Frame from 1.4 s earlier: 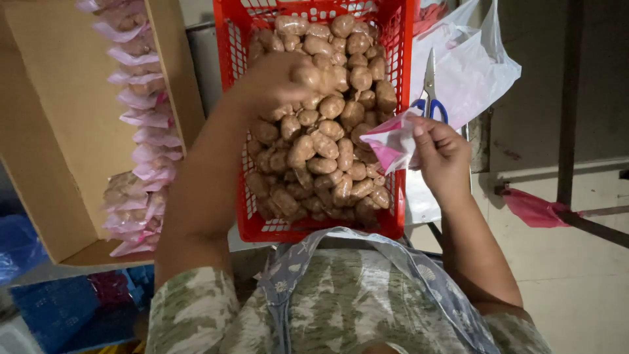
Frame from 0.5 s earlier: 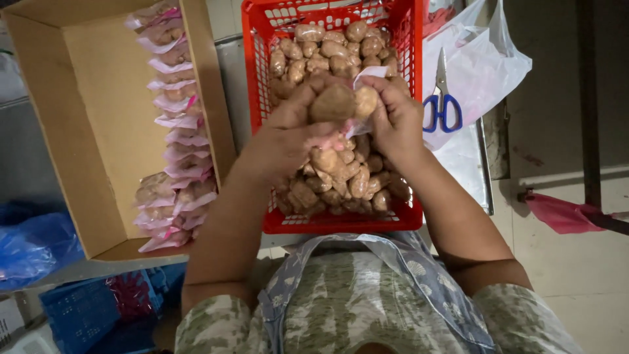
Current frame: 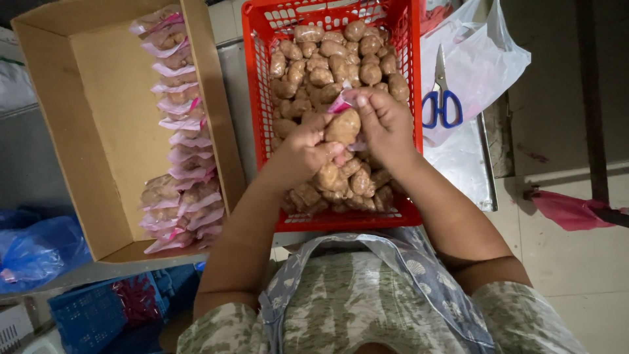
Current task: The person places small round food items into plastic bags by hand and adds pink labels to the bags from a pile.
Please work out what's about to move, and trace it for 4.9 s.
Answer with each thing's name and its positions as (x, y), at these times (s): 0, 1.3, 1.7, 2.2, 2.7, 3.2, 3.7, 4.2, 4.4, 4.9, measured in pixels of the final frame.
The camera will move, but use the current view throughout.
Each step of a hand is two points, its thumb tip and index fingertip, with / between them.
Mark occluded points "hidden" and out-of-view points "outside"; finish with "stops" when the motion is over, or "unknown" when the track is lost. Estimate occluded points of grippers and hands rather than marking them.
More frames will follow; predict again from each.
small clear and pink plastic bag: (344, 116) (314, 129) (322, 129) (332, 128) (337, 123) (337, 125) (335, 122) (336, 114) (342, 106) (345, 117)
handful of small round brown sausages: (341, 131) (317, 129) (323, 129) (332, 128) (339, 125) (342, 128) (339, 125) (338, 116) (343, 108) (347, 118)
left hand: (344, 147)/(349, 120) (324, 141)/(323, 132) (330, 149)/(322, 135) (316, 153)/(312, 127) (313, 154)/(336, 131) (307, 146)/(318, 134) (306, 125)/(314, 125) (312, 131)/(308, 130) (313, 121)/(294, 88) (329, 104)/(335, 97)
right hand: (366, 93)/(350, 90) (358, 102)/(369, 67) (329, 147)/(331, 117) (334, 131)/(332, 114) (341, 115)/(337, 119) (345, 117)/(336, 124) (341, 108)/(334, 129) (346, 101)/(332, 113) (343, 113)/(337, 102) (338, 139)/(334, 109)

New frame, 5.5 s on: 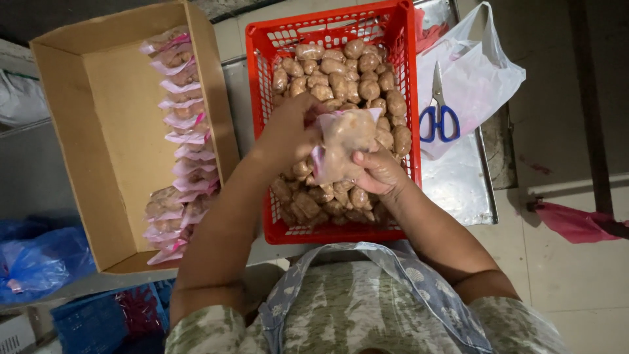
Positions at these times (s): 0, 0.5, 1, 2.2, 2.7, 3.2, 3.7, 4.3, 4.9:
small clear and pink plastic bag: (345, 144) (339, 135) (339, 142) (341, 134) (341, 143) (334, 146) (328, 163) (119, 196) (156, 189)
handful of small round brown sausages: (347, 145) (340, 138) (341, 144) (345, 137) (343, 146) (335, 149) (330, 166) (122, 196) (158, 188)
left hand: (322, 135)/(328, 118) (324, 126)/(313, 109) (329, 134)/(323, 139) (299, 150)/(292, 145) (332, 122)/(317, 124) (330, 124)/(323, 129) (294, 148)/(294, 148) (90, 198)/(100, 195) (149, 195)/(141, 198)
right hand: (350, 153)/(340, 128) (371, 114)/(331, 116) (355, 122)/(327, 128) (373, 113)/(336, 117) (367, 118)/(330, 124) (347, 120)/(331, 122) (348, 131)/(339, 127) (436, 129)/(439, 127) (417, 124)/(421, 122)

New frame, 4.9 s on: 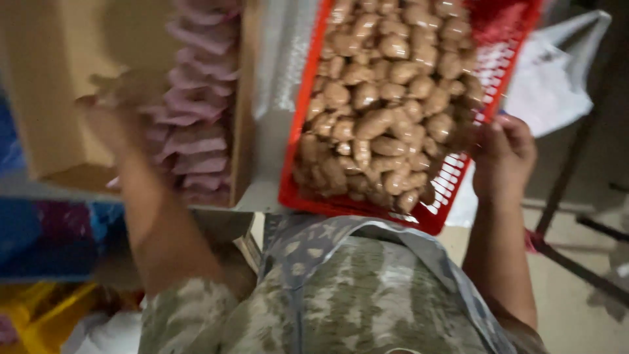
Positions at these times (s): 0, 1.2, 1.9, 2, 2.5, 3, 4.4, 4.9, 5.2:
white plastic carrier bag: (548, 79) (548, 79) (523, 78) (515, 81) (535, 80) (528, 94) (534, 88) (538, 99) (538, 102)
blue-handled scissors: (508, 119) (508, 119) (508, 119) (508, 119) (508, 119) (508, 119) (508, 119) (497, 140) (489, 170)
left hand: (118, 96)/(105, 96) (316, 124)/(315, 114) (363, 126)/(361, 113) (362, 122)/(361, 111) (372, 108)/(367, 102) (370, 111)/(367, 103) (375, 107)/(371, 97) (375, 105)/(369, 96) (382, 104)/(377, 94)
right hand: (492, 126)/(499, 125) (541, 141)/(545, 138) (547, 90)/(582, 68) (536, 88)/(554, 82) (504, 113)/(503, 106) (497, 143)/(496, 137) (532, 94)/(523, 93) (489, 131)/(506, 109) (499, 127)/(513, 104)

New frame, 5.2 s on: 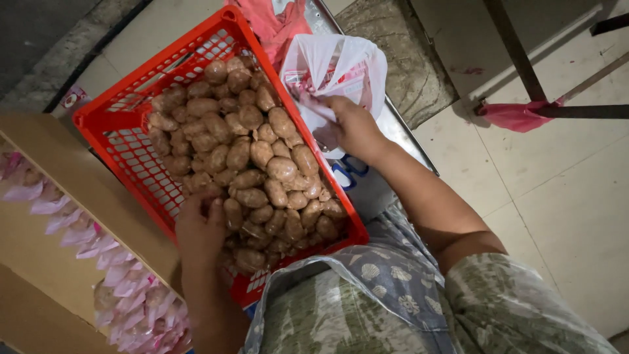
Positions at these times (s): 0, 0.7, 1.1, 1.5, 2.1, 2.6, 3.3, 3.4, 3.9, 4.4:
stack of pink printed labels: (310, 84) (310, 84) (310, 84) (305, 84) (303, 91) (302, 89) (310, 92) (311, 91) (312, 96) (315, 95)
left hand: (218, 199)/(212, 193) (326, 131)/(334, 110) (325, 138)/(328, 133) (327, 139)/(331, 137) stops
right hand: (326, 124)/(316, 102) (352, 140)/(335, 114) (341, 84)/(324, 71) (348, 65)/(339, 60) (343, 96)/(346, 88) (342, 93)/(331, 89) (351, 70)/(335, 64) (353, 84)/(340, 65) (364, 95)/(365, 83) (366, 95)/(360, 58)

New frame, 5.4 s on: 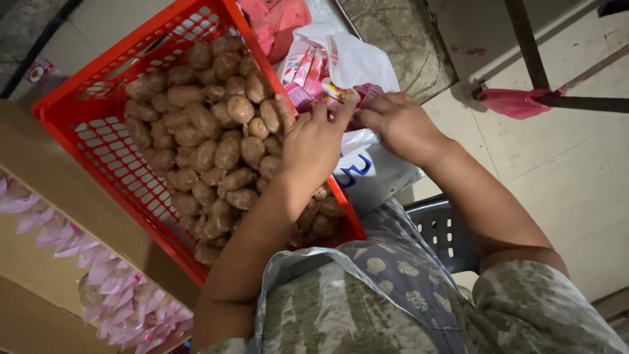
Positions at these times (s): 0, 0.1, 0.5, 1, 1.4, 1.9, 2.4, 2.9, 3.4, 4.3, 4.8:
white plastic carrier bag: (349, 74) (347, 75) (338, 74) (336, 75) (337, 76) (336, 79) (337, 77) (341, 76) (341, 74) (342, 81) (341, 80)
stack of pink printed labels: (329, 93) (331, 95) (334, 91) (331, 89) (333, 89) (333, 93) (332, 92) (336, 105) (342, 110) (336, 106) (336, 107)
left hand: (331, 124)/(345, 103) (332, 128)/(342, 116) (329, 139)/(343, 124) (330, 142)/(345, 122) (329, 143)/(342, 129) (329, 143)/(340, 132) (329, 143)/(339, 135) (328, 136)/(337, 112) (336, 138)/(346, 120) (327, 143)/(342, 133) (328, 142)/(341, 135)
right hand: (366, 126)/(358, 120) (372, 135)/(355, 118) (367, 82)/(355, 68) (352, 90)/(351, 55) (361, 85)/(354, 61) (358, 86)/(367, 78) (354, 101)/(358, 91) (363, 126)/(354, 102) (375, 134)/(352, 81) (363, 92)/(353, 68) (353, 89)/(359, 75)

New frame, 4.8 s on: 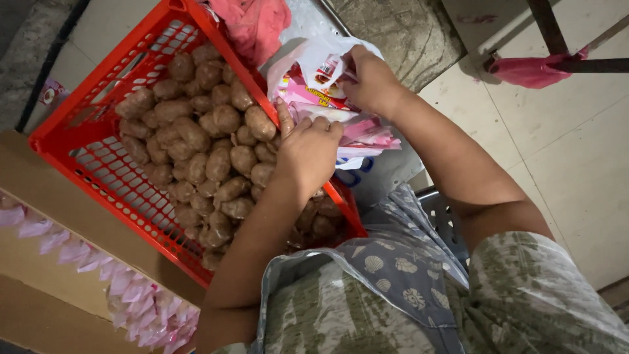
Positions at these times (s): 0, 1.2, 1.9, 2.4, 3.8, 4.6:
right hand: (342, 84)/(347, 68) (371, 83)/(345, 63) (365, 79)/(349, 72) (358, 82)/(343, 75) (329, 58)/(319, 71) (352, 111)/(344, 79)

